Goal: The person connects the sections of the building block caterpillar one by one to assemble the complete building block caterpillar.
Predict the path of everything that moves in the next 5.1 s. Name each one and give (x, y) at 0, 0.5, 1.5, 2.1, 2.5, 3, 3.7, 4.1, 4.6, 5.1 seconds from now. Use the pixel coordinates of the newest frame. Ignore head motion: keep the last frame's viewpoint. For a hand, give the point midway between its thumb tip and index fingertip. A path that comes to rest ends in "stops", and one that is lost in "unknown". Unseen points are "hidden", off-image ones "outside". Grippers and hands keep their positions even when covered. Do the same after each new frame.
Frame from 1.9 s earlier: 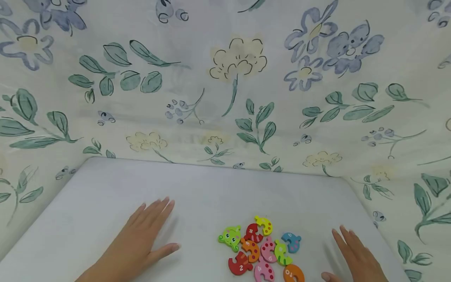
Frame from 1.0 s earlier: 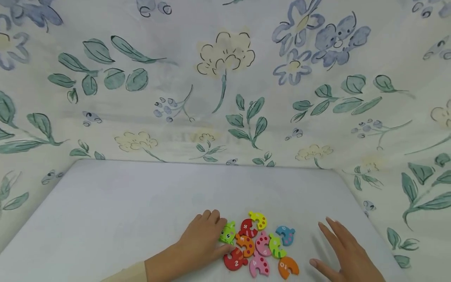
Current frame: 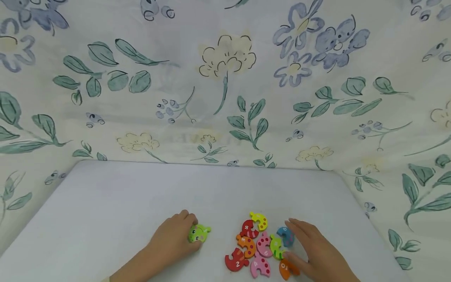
green caterpillar head block: (198, 234) (166, 239) stops
orange dotted number 3 block: (247, 246) (245, 244) (245, 247) (219, 240) (191, 242) (185, 240) (188, 238) (186, 238) stops
left hand: (192, 236) (166, 241) stops
right hand: (278, 242) (245, 252) (237, 254) (209, 248) (181, 250) (176, 247) stops

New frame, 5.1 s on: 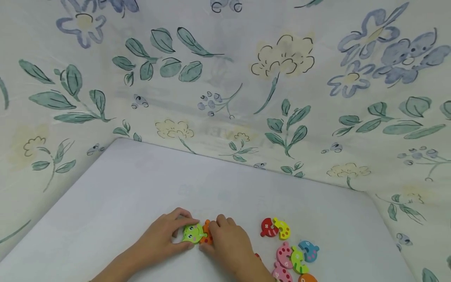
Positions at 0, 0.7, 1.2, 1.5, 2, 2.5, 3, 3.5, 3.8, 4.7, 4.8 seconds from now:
orange dotted number 3 block: (207, 233) (206, 233) (205, 235) (207, 236) (205, 237) (202, 240) (203, 239) (206, 240) (203, 239) (207, 237) (207, 237)

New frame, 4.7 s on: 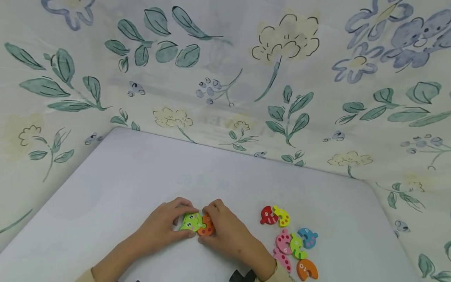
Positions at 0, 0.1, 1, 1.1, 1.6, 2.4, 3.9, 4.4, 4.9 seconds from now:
orange dotted number 3 block: (206, 226) (207, 226) (240, 235) (243, 234) (245, 233) (245, 233) hidden hidden (244, 233)
red number 2 block: (257, 249) (257, 249) (257, 249) (257, 249) (257, 249) (252, 247) (210, 226) stops
right hand: (195, 226) (196, 225) (227, 236) (240, 233) (277, 244) (244, 247) (201, 228) (206, 229) (241, 237)

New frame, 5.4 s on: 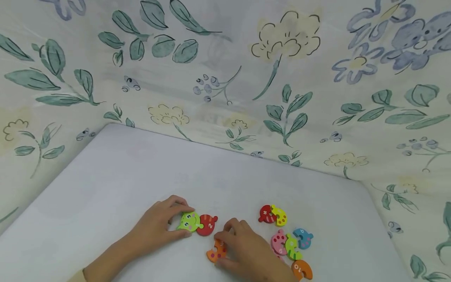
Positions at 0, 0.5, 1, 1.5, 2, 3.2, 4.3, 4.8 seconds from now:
green caterpillar head block: (190, 222) (190, 221) (190, 222) (190, 222) (189, 221) (190, 221) (191, 219) (193, 212)
orange dotted number 3 block: (217, 251) (231, 234) (233, 230) (219, 220) (219, 218) (218, 218) (215, 217) (219, 221)
right hand: (211, 253) (219, 238) (222, 233) (208, 223) stops

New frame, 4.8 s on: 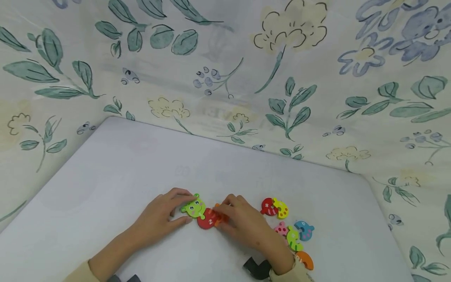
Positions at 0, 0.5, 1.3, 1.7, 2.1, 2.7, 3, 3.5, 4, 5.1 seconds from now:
orange dotted number 3 block: (221, 216) (210, 233) stops
red number 2 block: (206, 219) (199, 225) stops
red number 8 block: (268, 207) (268, 207) (268, 207) (268, 207) (267, 208) (265, 209) (265, 209) (262, 205) (258, 199) (258, 199)
yellow dotted block: (281, 208) (281, 208) (281, 208) (281, 212) (280, 214) (277, 217) (277, 218) (273, 215) (271, 208) (271, 208)
blue block: (304, 230) (304, 230) (304, 230) hidden hidden hidden (308, 232) (280, 236) (274, 230) (274, 230)
green striped block: (294, 238) (294, 238) (294, 238) (294, 238) (294, 238) (294, 238) (294, 238) (273, 243) (264, 236) (264, 236)
pink dotted number 6 block: (281, 230) (281, 230) (281, 230) (281, 230) (281, 230) (281, 230) (281, 230) (259, 235) (248, 233) (248, 233)
pink dotted block: hidden hidden (277, 255) (277, 255) (277, 255) (277, 255) (277, 255) (273, 263) stops
orange number 10 block: (304, 260) (304, 260) (304, 260) (304, 260) (304, 260) (304, 260) (304, 260) (304, 260) (304, 260) (281, 226)
right hand: (210, 220) (204, 228) (242, 217) (270, 216) (269, 216) (272, 217) (291, 220) (270, 220) (282, 227) (271, 227)

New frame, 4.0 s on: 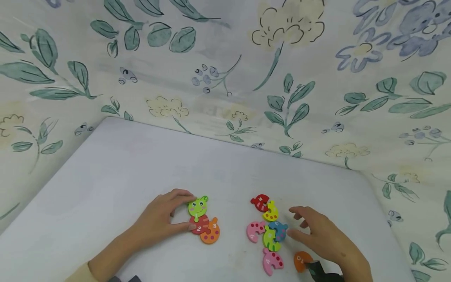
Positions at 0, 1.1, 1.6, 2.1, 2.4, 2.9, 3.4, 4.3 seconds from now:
blue block: (278, 230) (278, 230) (265, 218) (265, 218) (265, 218) (265, 223) hidden hidden
green striped block: (271, 239) (271, 239) (271, 239) (271, 239) (271, 239) (258, 233) (257, 233) (251, 221)
orange number 10 block: (303, 261) (279, 223) stops
right hand: (281, 224) (270, 225) (255, 223) (261, 215) (261, 214) (259, 220) (250, 238) (245, 222)

